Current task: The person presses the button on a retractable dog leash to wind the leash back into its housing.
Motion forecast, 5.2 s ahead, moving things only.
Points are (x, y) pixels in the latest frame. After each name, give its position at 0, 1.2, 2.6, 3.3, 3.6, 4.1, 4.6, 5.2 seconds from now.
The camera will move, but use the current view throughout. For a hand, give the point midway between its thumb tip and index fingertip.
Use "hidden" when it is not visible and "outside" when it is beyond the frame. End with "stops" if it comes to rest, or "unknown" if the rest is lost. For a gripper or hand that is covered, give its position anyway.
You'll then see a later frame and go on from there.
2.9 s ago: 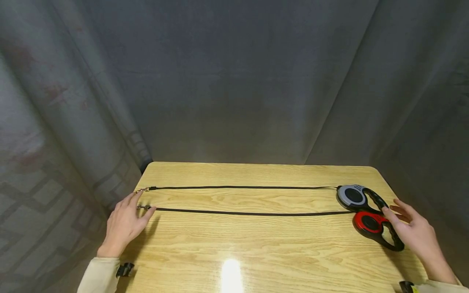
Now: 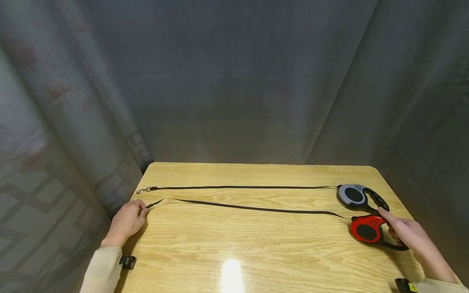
red retractable dog leash: (372, 230) (369, 227) (374, 222) (373, 221) (371, 221) (368, 221) (364, 220) (359, 219)
left hand: (145, 213) (148, 208) (145, 205) (143, 204) (141, 204) (142, 205) (145, 204) (148, 204)
right hand: (393, 221) (388, 221) (394, 214) (391, 215) (388, 215) (385, 214) (381, 213) (374, 211)

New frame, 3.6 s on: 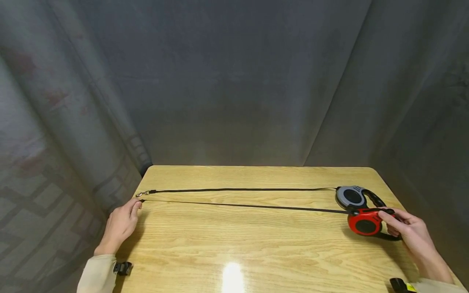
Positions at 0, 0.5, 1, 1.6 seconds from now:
red retractable dog leash: (369, 223) (366, 223) (362, 222) (357, 221)
right hand: (387, 216) (384, 216) (380, 215) (373, 213)

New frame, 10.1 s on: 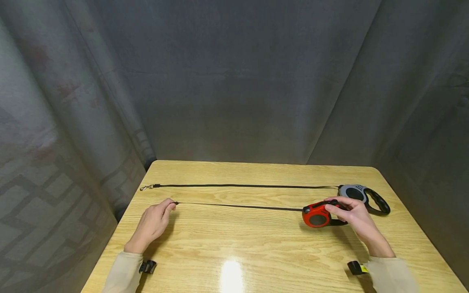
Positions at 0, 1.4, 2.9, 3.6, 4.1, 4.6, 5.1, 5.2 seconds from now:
red retractable dog leash: (320, 215) (315, 216) (310, 218) (307, 219) (306, 220) (304, 220) stops
left hand: (175, 209) (179, 210) (182, 211) (183, 211) (185, 211) (187, 212) (190, 212) (191, 212)
right hand: (330, 206) (324, 208) (319, 209) (316, 210) (314, 211) (312, 211) stops

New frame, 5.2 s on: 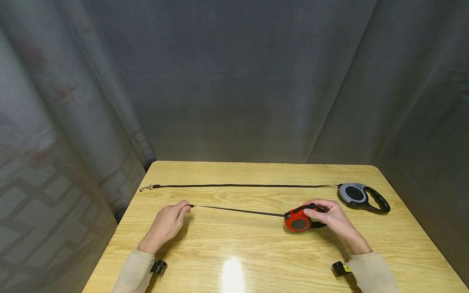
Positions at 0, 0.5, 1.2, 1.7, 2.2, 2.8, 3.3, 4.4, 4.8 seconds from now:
red retractable dog leash: (301, 220) (300, 219) (298, 219) (295, 219) (294, 220) (291, 219) (288, 219) (282, 219) (280, 219)
left hand: (190, 212) (196, 213) (200, 214) (201, 215) (204, 216) (206, 216) (208, 216) (214, 217) (216, 218)
right hand: (309, 211) (307, 210) (305, 210) (303, 210) (300, 211) (297, 211) (294, 211) (288, 212) (286, 212)

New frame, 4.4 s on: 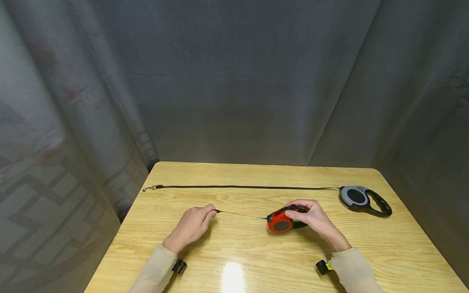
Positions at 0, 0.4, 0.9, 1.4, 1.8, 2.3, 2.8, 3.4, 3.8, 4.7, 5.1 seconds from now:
red retractable dog leash: (284, 221) (282, 220) (281, 221) (279, 221) (278, 220) (276, 221) (274, 221) (272, 221) (272, 221) (269, 221) (267, 221)
left hand: (216, 218) (218, 219) (220, 220) (223, 219) (224, 220) (227, 222) (230, 223) (233, 223) (235, 224) stops
right hand: (290, 213) (288, 213) (287, 213) (284, 213) (283, 213) (280, 213) (279, 214) (277, 213) (276, 214) (273, 214) (271, 214)

